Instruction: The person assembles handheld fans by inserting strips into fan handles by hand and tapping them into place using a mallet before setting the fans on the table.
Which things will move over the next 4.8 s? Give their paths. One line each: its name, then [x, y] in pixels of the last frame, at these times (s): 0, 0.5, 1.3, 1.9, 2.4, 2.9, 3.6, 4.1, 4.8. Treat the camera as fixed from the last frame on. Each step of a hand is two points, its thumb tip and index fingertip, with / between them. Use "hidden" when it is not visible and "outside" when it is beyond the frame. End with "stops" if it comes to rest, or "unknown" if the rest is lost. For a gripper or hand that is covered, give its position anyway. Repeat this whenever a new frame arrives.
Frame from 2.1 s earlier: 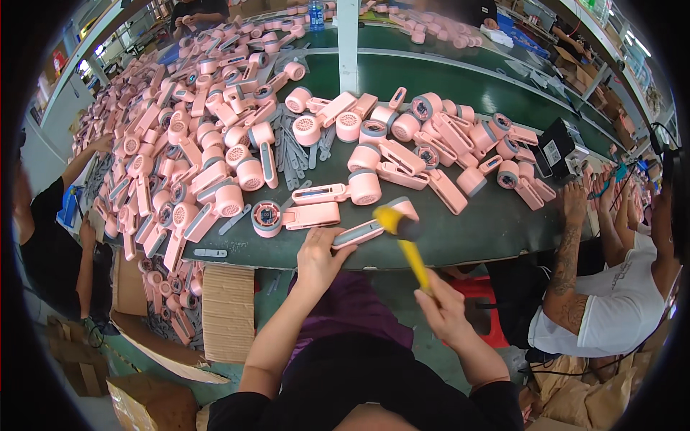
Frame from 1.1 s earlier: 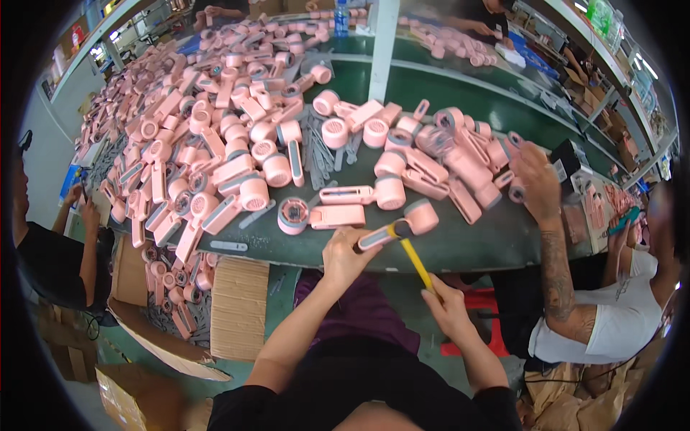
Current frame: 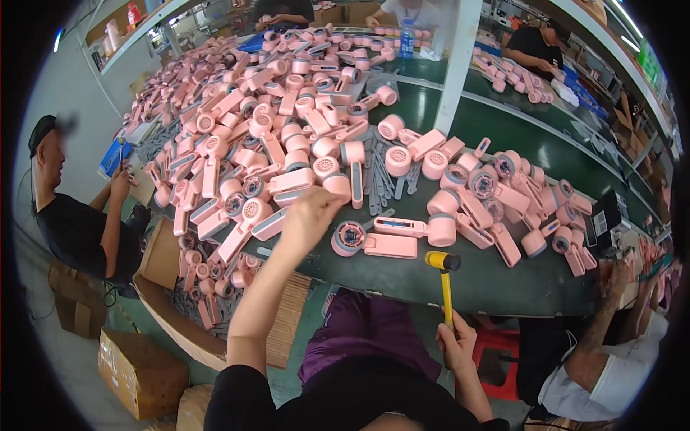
yellow mallet with black head: [445, 287] [447, 291] [456, 290] [456, 289] [450, 294] [456, 303] [456, 301] [457, 285] [438, 284]
pink handheld fan: [372, 242] [370, 244] [403, 262] [426, 272] stops
gray plastic strip: [367, 225] [367, 225] [367, 225] [363, 213] [393, 228] [421, 267] [391, 228] [261, 159] hidden
left hand: [336, 205]/[332, 195] [391, 262]/[399, 241] [389, 291]/[392, 265] [358, 216]/[357, 210] [375, 242]/[385, 228] [396, 269]/[414, 256] [373, 235]/[380, 221] [247, 161]/[246, 153] [361, 218]/[356, 208]
right hand: [440, 326]/[443, 307] [442, 331]/[445, 312] [450, 331]/[453, 312] [449, 329]/[451, 310] [440, 335]/[447, 315] [446, 344]/[451, 325] [445, 341]/[451, 323] [447, 324]/[450, 307] [431, 325]/[436, 307]

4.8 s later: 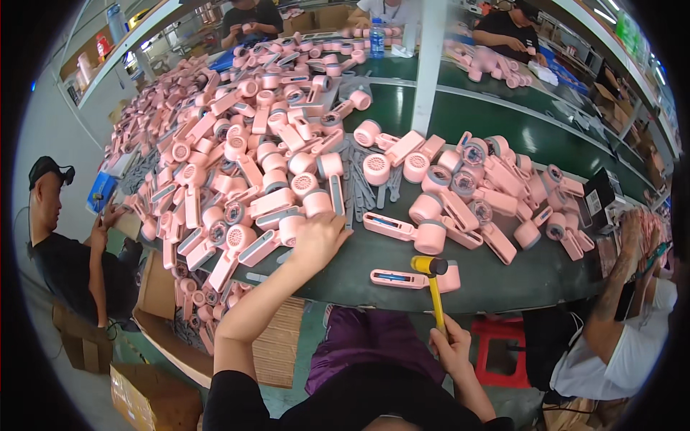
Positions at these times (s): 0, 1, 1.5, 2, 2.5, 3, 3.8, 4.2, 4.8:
yellow mallet with black head: [434, 290] [442, 298] [446, 305] [440, 306] [444, 301] [444, 297] [419, 303] [398, 304] [428, 299]
gray plastic strip: hidden [344, 254] [402, 272] [408, 272] [405, 276] stops
left hand: [349, 232]/[342, 222] [336, 244]/[340, 237] [399, 275]/[404, 268] [407, 279]/[415, 270] [406, 282]/[409, 275] [406, 280]/[407, 274] [395, 287]/[393, 273] stops
right hand: [431, 332]/[434, 313] [436, 340]/[440, 321] [440, 346]/[443, 327] [437, 347]/[443, 328] [445, 342]/[453, 322] [452, 341]/[459, 319] [429, 344]/[436, 321] [415, 341]/[418, 319] [439, 336]/[442, 317]

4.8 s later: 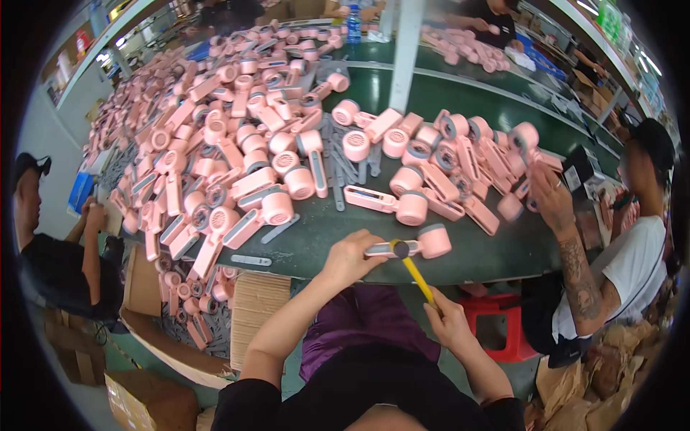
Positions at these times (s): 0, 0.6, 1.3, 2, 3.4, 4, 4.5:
yellow mallet with black head: [414, 272] [417, 250] [417, 260] [381, 173] [415, 267] [413, 257] [417, 262]
pink handheld fan: [410, 247] [176, 92] hidden hidden hidden hidden hidden
pink handheld fan: [389, 204] [389, 204] [389, 204] [387, 202] [392, 240] stops
gray plastic strip: [386, 249] [176, 99] hidden hidden hidden hidden hidden
gray plastic strip: [339, 196] [339, 196] [338, 197] [342, 235] [376, 237] [374, 239] [374, 244]
left hand: [380, 259]/[378, 246] [177, 115]/[162, 107] [348, 210]/[329, 207] [336, 240]/[333, 234] [372, 243]/[380, 231] [374, 240]/[373, 235] [371, 253]/[367, 240]
right hand: [429, 308]/[430, 289] [424, 293]/[420, 273] [422, 299]/[423, 280] [389, 219]/[397, 206] [418, 308]/[423, 302] [428, 297]/[432, 278] [426, 305]/[430, 283]

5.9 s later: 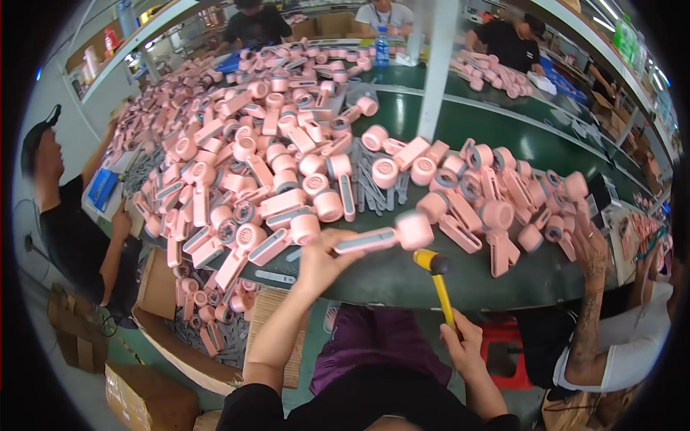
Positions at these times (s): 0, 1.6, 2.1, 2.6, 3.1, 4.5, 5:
yellow mallet with black head: [441, 288] [467, 282] [458, 277] [451, 281] [454, 289] [428, 282] [410, 292]
pink handheld fan: hidden [383, 258] [395, 269] [395, 269] [399, 267] stops
gray plastic strip: [295, 254] [295, 254] [314, 243] [309, 244] [386, 265] [388, 270] [376, 273]
left hand: [357, 250]/[350, 234] [363, 252]/[353, 231] [315, 252]/[312, 243] [315, 243]/[314, 242] [389, 268]/[392, 264] [388, 270]/[384, 265] [377, 280]/[372, 267]
right hand: [441, 328]/[444, 310] [459, 322]/[459, 307] [454, 319]/[452, 303] [448, 323]/[446, 306] [450, 330]/[449, 313] [440, 323]/[443, 303] [423, 329]/[426, 309]

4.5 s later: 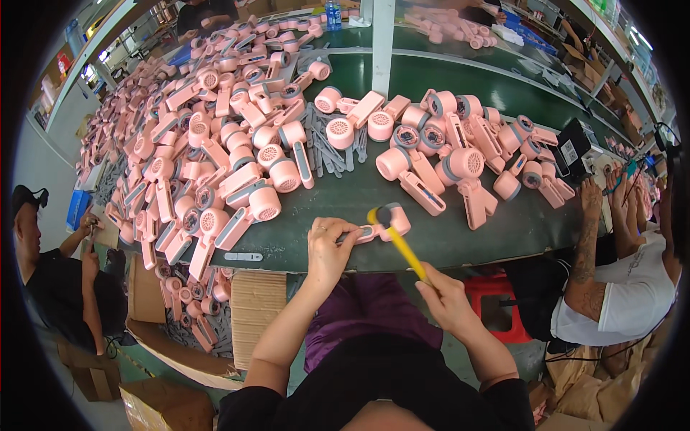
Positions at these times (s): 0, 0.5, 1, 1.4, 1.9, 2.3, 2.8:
yellow mallet with black head: [401, 242] [383, 255] [351, 261] [369, 247] [395, 245] [377, 242] [354, 258]
gray plastic strip: [354, 234] [343, 238] [350, 230] [349, 228] [347, 234] [338, 231] [351, 232]
left hand: [358, 234]/[353, 229] [349, 246]/[341, 233] [347, 244]/[341, 229] [346, 244]/[340, 230] [352, 244]/[348, 228] [340, 242]/[335, 227] [340, 245]/[336, 230]
right hand: [419, 284]/[420, 263] [402, 293]/[402, 271] [378, 294]/[375, 274] [393, 290]/[392, 269] [413, 283]/[412, 262] [399, 285]/[397, 262] [381, 293]/[379, 273]

